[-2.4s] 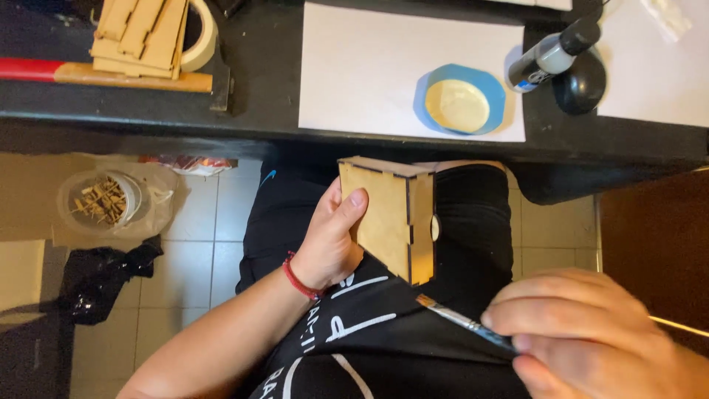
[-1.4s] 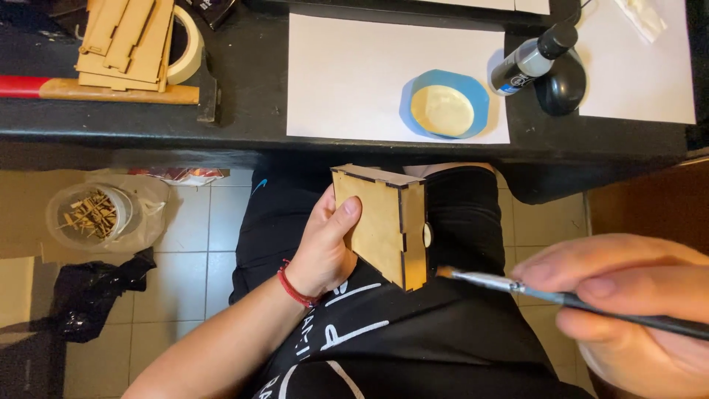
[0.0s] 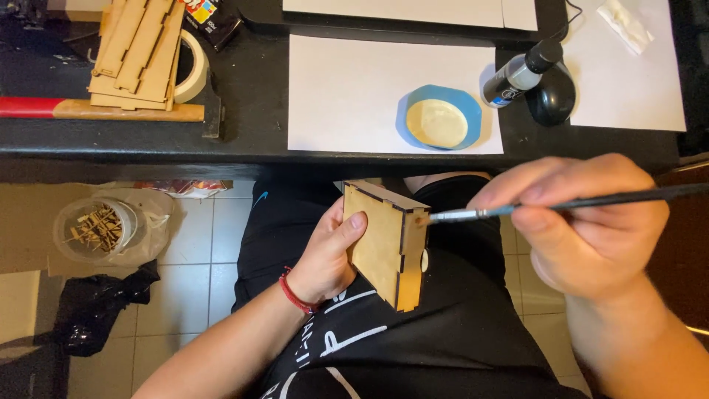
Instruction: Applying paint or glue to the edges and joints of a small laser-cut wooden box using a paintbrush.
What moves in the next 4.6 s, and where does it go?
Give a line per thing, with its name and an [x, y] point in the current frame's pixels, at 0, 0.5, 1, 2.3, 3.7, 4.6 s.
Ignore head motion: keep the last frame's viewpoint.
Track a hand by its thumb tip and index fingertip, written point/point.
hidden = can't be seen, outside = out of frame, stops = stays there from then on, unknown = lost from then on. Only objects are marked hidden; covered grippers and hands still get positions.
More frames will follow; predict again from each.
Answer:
small laser-cut wooden box: [388, 242] [388, 243] [386, 237] [389, 250] [401, 250] [396, 259]
black-handled paintbrush: [559, 205] [566, 201] [546, 195] [530, 307] [571, 317] [581, 269]
left hand: [361, 220]/[380, 196] [364, 219]/[382, 198] [363, 215]/[380, 196] [369, 224]/[390, 203] [379, 232]/[387, 201] [378, 236]/[397, 207]
right hand: [524, 213]/[534, 199] [534, 201]/[551, 185] [516, 198]/[526, 186] [481, 308]/[500, 288] [516, 321]/[531, 309] [538, 282]/[563, 263]

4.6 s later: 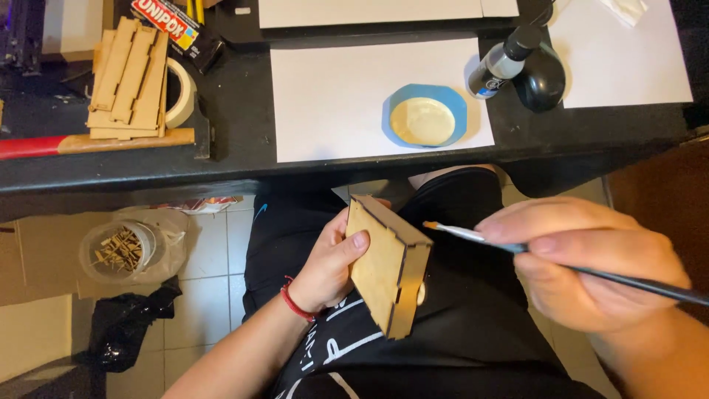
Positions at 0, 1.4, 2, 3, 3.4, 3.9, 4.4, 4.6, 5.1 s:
small laser-cut wooden box: [389, 262] [388, 254] [391, 253] [388, 249] [388, 247] [354, 200] [347, 173] [348, 188] [357, 221]
black-handled paintbrush: [559, 263] [491, 363] [496, 353] [471, 373] [515, 350] [583, 322] [585, 321] [581, 319] [561, 318]
left hand: [366, 240]/[388, 209] [364, 231]/[380, 206] [367, 230]/[381, 206] [364, 226]/[379, 209] [364, 224]/[381, 207] [342, 200]/[320, 159] [333, 196]/[292, 151] [328, 205]/[294, 162] [319, 201]/[357, 187]
right hand: [519, 278]/[540, 258] [451, 358]/[475, 344] [461, 350]/[478, 336] [459, 381]/[467, 364] [477, 352]/[487, 335] [556, 324]/[564, 309] [564, 328]/[572, 308] [572, 330]/[578, 306] [549, 325]/[555, 304]

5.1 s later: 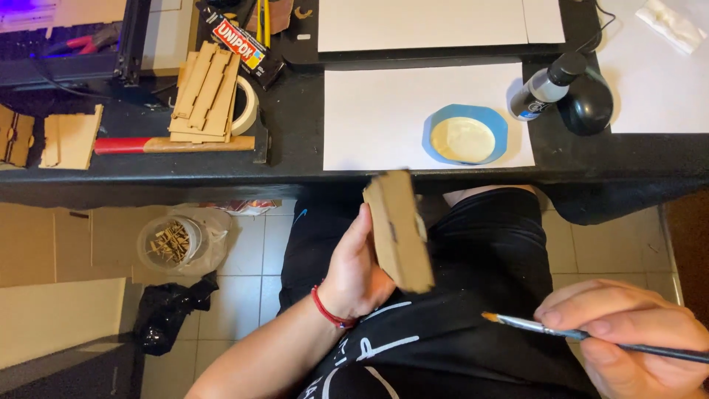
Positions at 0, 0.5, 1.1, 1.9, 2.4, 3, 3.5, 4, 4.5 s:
small laser-cut wooden box: [399, 231] [428, 272] [456, 261] [402, 275] [393, 252] [401, 249] [415, 259] [411, 258] [415, 263]
black-handled paintbrush: [604, 340] [607, 306] [622, 301] [640, 293] [607, 128] [607, 114] [578, 219] [539, 266] [541, 306]
left hand: [365, 209]/[400, 199] [344, 304]/[349, 251] [380, 257]/[380, 194] [369, 222]/[412, 189] [367, 208]/[401, 189] [378, 204]/[410, 188] [394, 211]/[422, 192] [390, 210]/[419, 193] [398, 215]/[425, 193]
right hand: [591, 347]/[598, 326] [559, 319]/[567, 277] [519, 350]/[523, 335] [614, 288]/[612, 279] [538, 133]/[538, 129] [539, 121]/[549, 124] [555, 211]/[553, 202] [491, 259]/[493, 250] [480, 297]/[490, 290]

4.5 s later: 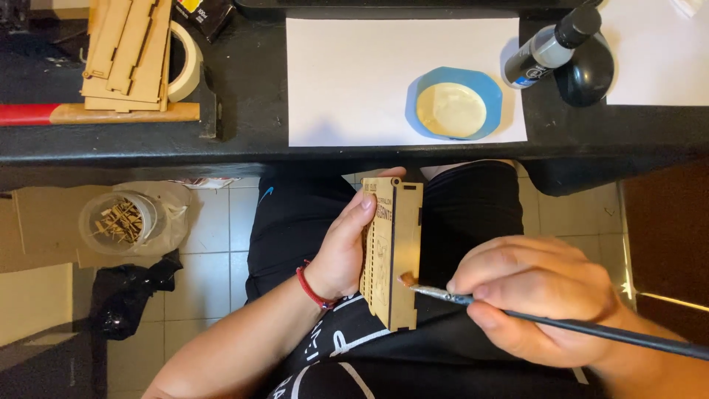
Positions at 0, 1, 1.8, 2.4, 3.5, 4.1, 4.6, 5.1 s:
black-handled paintbrush: [543, 319] [556, 299] [542, 314] [550, 333] [533, 345] [533, 305] [543, 236] [554, 236]
left hand: [373, 200]/[402, 172] [381, 196]/[410, 174] [368, 192]/[395, 174] [372, 194]/[398, 171] [372, 194]/[398, 175] [371, 194]/[395, 186] [377, 203]/[406, 176] [380, 205]/[410, 178]
right hand: [472, 308]/[483, 297] [482, 292]/[489, 282] [470, 303]/[471, 294] [484, 329]/[490, 315] [475, 349]/[483, 342] [496, 313]/[500, 303] [509, 225]/[514, 225] [517, 227]/[521, 224]

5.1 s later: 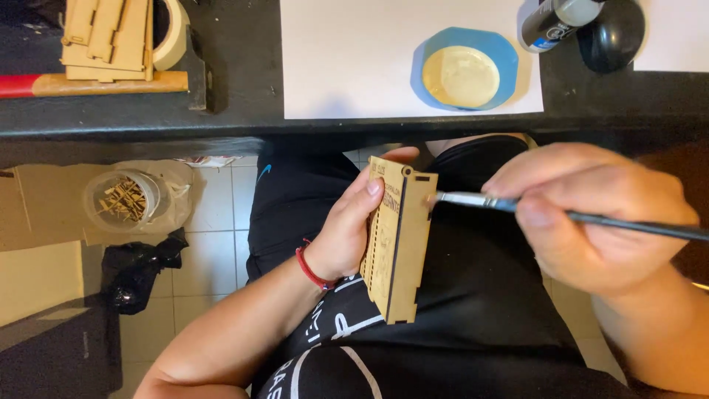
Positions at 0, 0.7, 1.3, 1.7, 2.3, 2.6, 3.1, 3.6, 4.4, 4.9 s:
small laser-cut wooden box: [399, 239] [400, 249] [400, 250] [400, 246] [398, 230] [398, 227] [400, 225] [400, 220] [400, 212] [399, 212]
black-handled paintbrush: [571, 215] [570, 294] [594, 240] [590, 230] [519, 365] [521, 354] [520, 357] [551, 339] [562, 332] [553, 330]
left hand: [381, 182]/[414, 154] [385, 191]/[424, 161] [389, 188]/[425, 162] [389, 188]/[425, 162] [382, 175]/[411, 160] [382, 174]/[407, 170] [385, 172]/[410, 169] [387, 169]/[412, 171] [389, 164]/[421, 174] [388, 163]/[416, 168]
right hand: [529, 206]/[534, 202] [520, 281]/[530, 267] [540, 233]/[540, 218] [532, 218]/[536, 210] [453, 347]/[492, 333] [456, 335]/[491, 323] [459, 340]/[488, 331] [492, 327]/[510, 319] [495, 318]/[499, 309] [487, 317]/[491, 308]

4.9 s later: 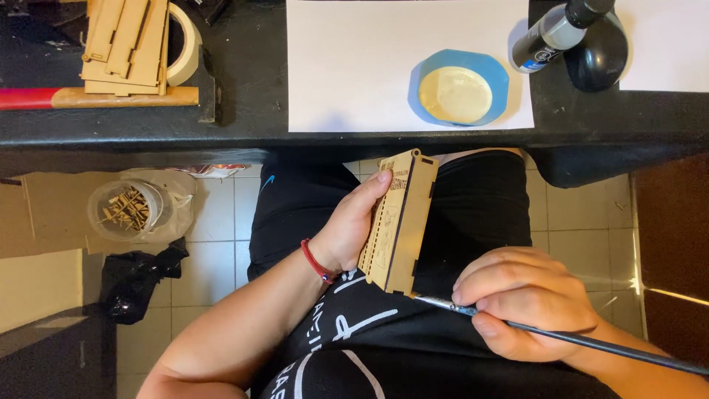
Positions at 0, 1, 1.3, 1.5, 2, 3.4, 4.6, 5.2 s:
small laser-cut wooden box: [398, 222] [397, 219] [398, 219] [397, 223] [398, 227] [397, 239] stops
black-handled paintbrush: [543, 332] [531, 317] [539, 327] [569, 306] [539, 325] [569, 281] [531, 309] [572, 229]
left hand: [387, 174]/[413, 179] [385, 173]/[417, 188] [385, 173]/[415, 185] [386, 176]/[411, 182] [384, 178]/[413, 183] [391, 187]/[420, 172] stops
right hand: [480, 320]/[484, 312] [451, 302]/[459, 300] [472, 312]/[476, 304] [538, 309]/[540, 285] [479, 307]/[493, 295] [511, 250]/[523, 247] [478, 279]/[503, 272] [524, 206]/[527, 212]

